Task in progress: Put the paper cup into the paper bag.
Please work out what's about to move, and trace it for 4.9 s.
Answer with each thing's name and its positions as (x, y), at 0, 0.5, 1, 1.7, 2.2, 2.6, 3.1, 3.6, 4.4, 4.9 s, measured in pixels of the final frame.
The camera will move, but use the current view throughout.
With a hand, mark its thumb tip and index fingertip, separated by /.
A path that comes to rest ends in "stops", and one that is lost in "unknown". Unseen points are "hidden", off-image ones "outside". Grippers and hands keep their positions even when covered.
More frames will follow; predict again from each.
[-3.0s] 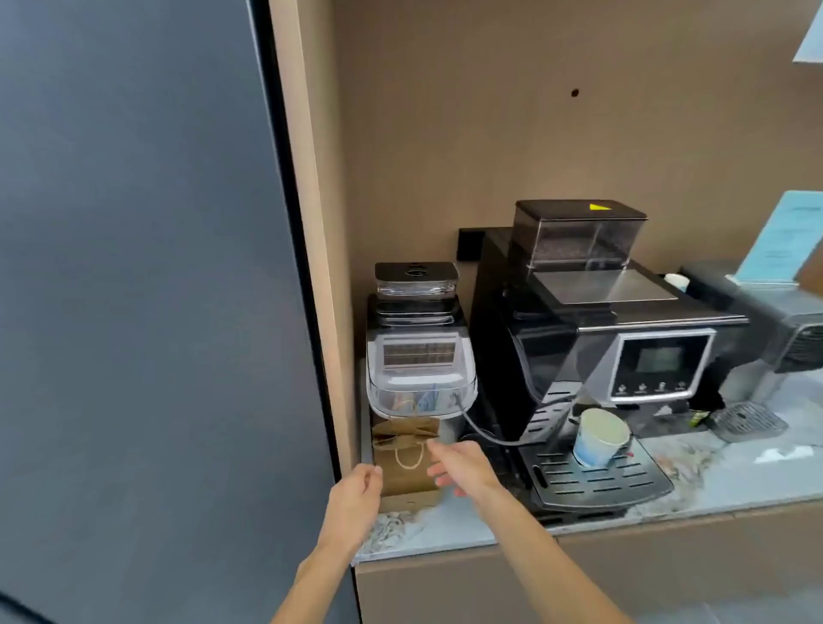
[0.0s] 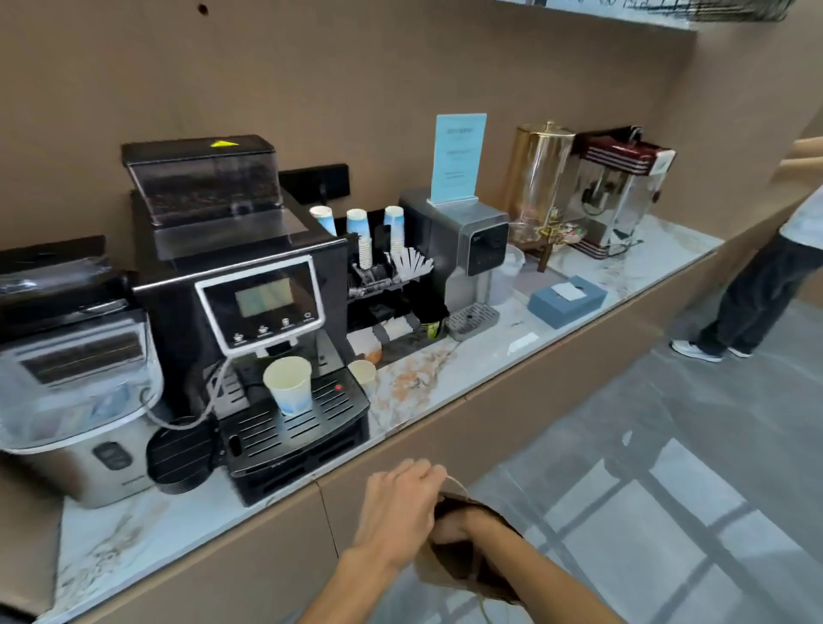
brown paper bag: (465, 553) (508, 418) (449, 351) (425, 323) (425, 315) stops
blue and white paper cup: (323, 220) (323, 220) (323, 220) (323, 220) (323, 220) (323, 220) (323, 224) (322, 202) (390, 193) (431, 248)
left hand: (433, 492)/(440, 491) (483, 415)/(482, 402) (420, 357)/(416, 337) (399, 328)/(394, 305) (406, 327)/(396, 296) (407, 324)/(398, 295) (412, 314)/(397, 294) stops

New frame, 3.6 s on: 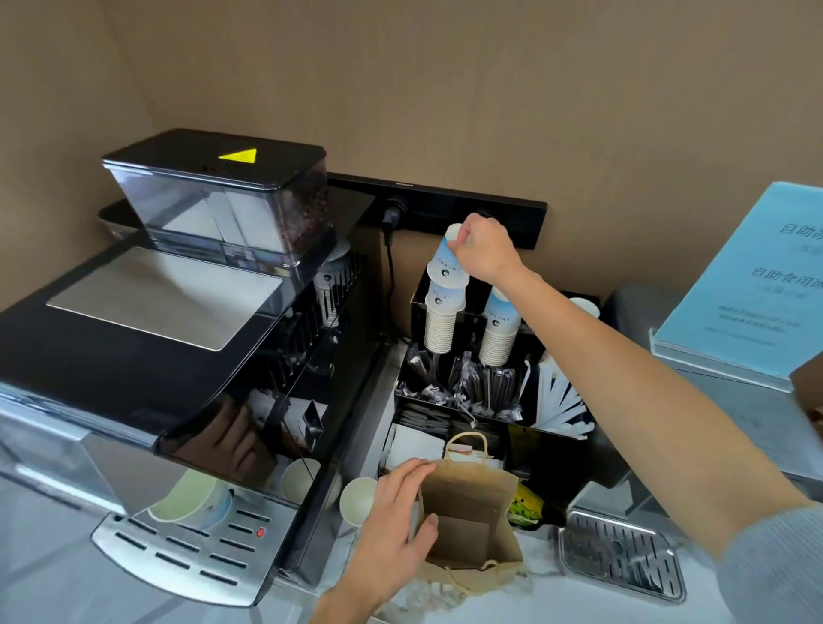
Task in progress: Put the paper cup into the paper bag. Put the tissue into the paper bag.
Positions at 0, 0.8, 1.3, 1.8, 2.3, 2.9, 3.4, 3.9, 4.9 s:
brown paper bag: (468, 525) (470, 526) (470, 531) (460, 564) (484, 513) (486, 526) (481, 524) (479, 526) (485, 551)
blue and white paper cup: (451, 257) (502, 320) (524, 465) (457, 516) hidden hidden (475, 548) stops
left hand: (436, 517)/(441, 466) (438, 518)/(445, 469) (439, 516)/(445, 466) (440, 530)/(448, 468) (448, 547)/(453, 472) (461, 557)/(454, 466) (463, 557)/(458, 467) (464, 557)/(453, 470) (468, 559)/(455, 475)
right hand: (454, 241)/(460, 243) (495, 371)/(534, 269) (508, 508)/(555, 462) (463, 559)/(445, 492) (465, 557)/(451, 512) (466, 561)/(445, 516) (498, 380)/(473, 376) (463, 398)/(455, 397) (470, 567)/(467, 564)

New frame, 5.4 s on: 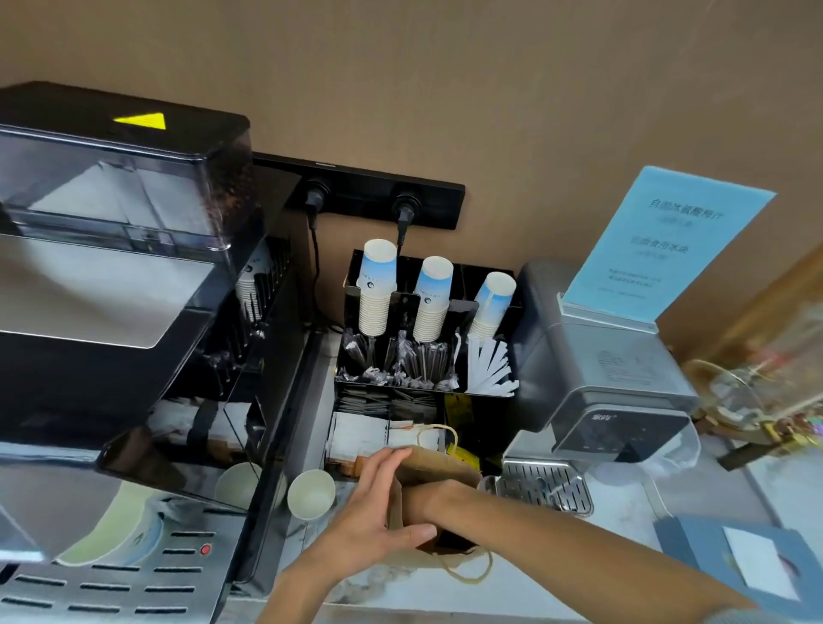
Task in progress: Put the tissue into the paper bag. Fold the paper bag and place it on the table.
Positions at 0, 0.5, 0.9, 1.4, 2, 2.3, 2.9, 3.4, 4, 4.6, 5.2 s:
brown paper bag: (435, 502) (458, 504) (455, 497) (453, 497) (458, 498) (445, 503) (465, 485) (475, 493) (462, 500) (453, 503) (442, 516)
white tissue: (760, 562) (769, 560) (773, 559) (768, 556) (610, 490) (494, 476) hidden hidden hidden hidden hidden
left hand: (436, 532)/(415, 446) (446, 519)/(430, 447) (436, 524)/(417, 452) (428, 524)/(419, 451) (441, 514)/(434, 448) (445, 512)/(431, 444) (447, 520)/(433, 447) (451, 521)/(439, 450) (426, 507)/(401, 434) (436, 527)/(421, 501) (408, 511)/(418, 502)
right hand: (410, 511)/(398, 500) (593, 462)/(590, 462) (762, 553)/(783, 575) (748, 542)/(769, 559) (576, 469)/(564, 463) (477, 448)/(472, 453) (450, 490)/(447, 482) (451, 510)/(453, 495) (589, 490)/(569, 481) (477, 536)/(481, 506) (465, 528)/(466, 506)

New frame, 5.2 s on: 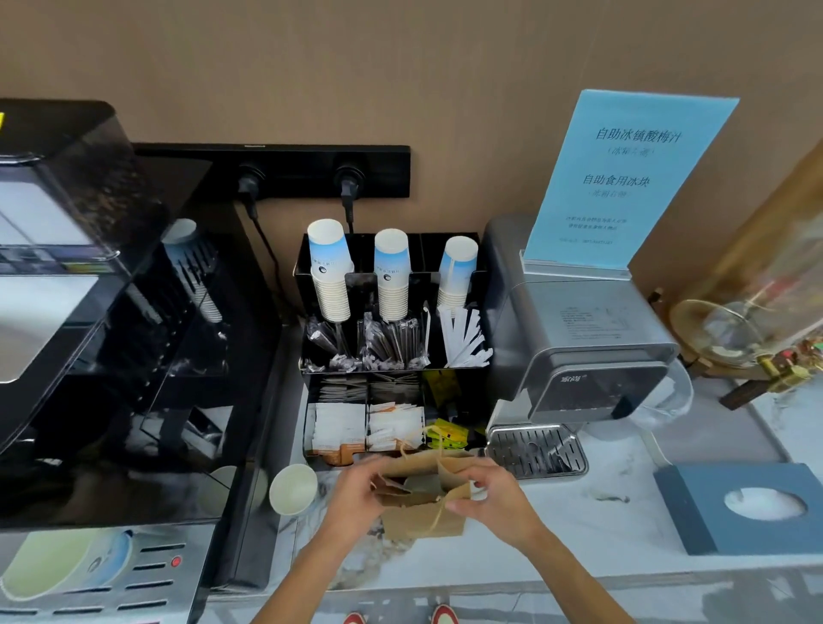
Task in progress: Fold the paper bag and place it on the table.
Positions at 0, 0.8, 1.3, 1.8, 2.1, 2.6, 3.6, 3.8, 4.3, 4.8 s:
brown paper bag: (422, 497) (428, 503) (432, 516) (425, 518) (425, 524) (427, 515) (467, 509) (519, 548) outside outside
left hand: (387, 496)/(397, 485) (390, 509)/(397, 506) (381, 512)/(410, 513) (420, 512)/(430, 470) (419, 506)/(414, 506) (414, 495)/(408, 502) (437, 471)/(425, 481) (481, 498)/(475, 522) outside outside
right hand: (446, 506)/(444, 484) (468, 495)/(469, 490) (475, 509)/(461, 518) (436, 520)/(431, 481) (416, 502)/(435, 491) (436, 497)/(440, 487) (517, 504)/(498, 487) (578, 540)/(563, 520) outside outside

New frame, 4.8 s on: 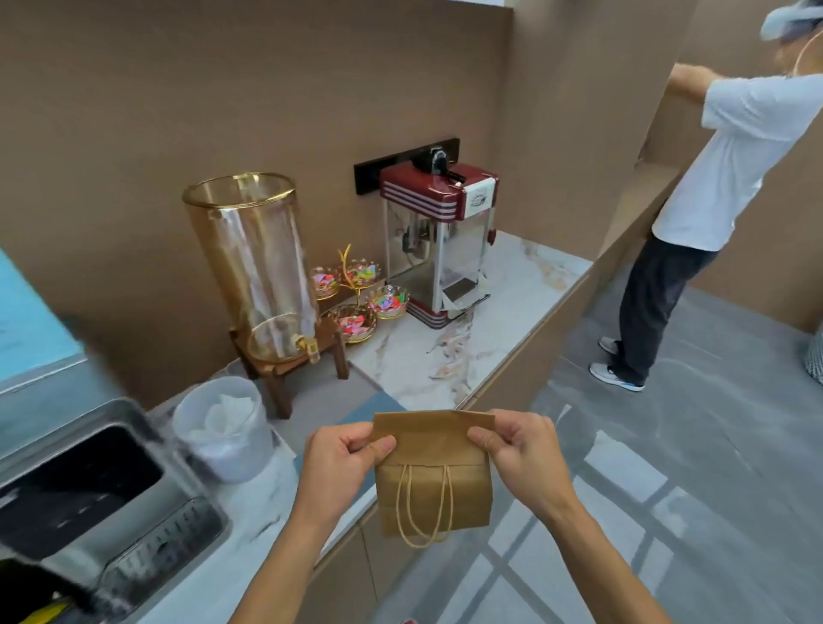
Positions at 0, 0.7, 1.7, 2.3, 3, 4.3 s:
brown paper bag: (433, 472) (526, 292) (564, 226) (523, 229) (515, 244) (513, 245)
left hand: (391, 442)/(385, 455) (503, 275)/(499, 277) (548, 223)/(548, 222) (507, 233)/(512, 233) (501, 241)/(500, 244) (499, 242)/(500, 245)
right hand: (471, 427)/(484, 441) (550, 271)/(554, 281) (571, 214)/(575, 219) (525, 227)/(537, 218) (513, 239)/(507, 240) (512, 236)/(510, 240)

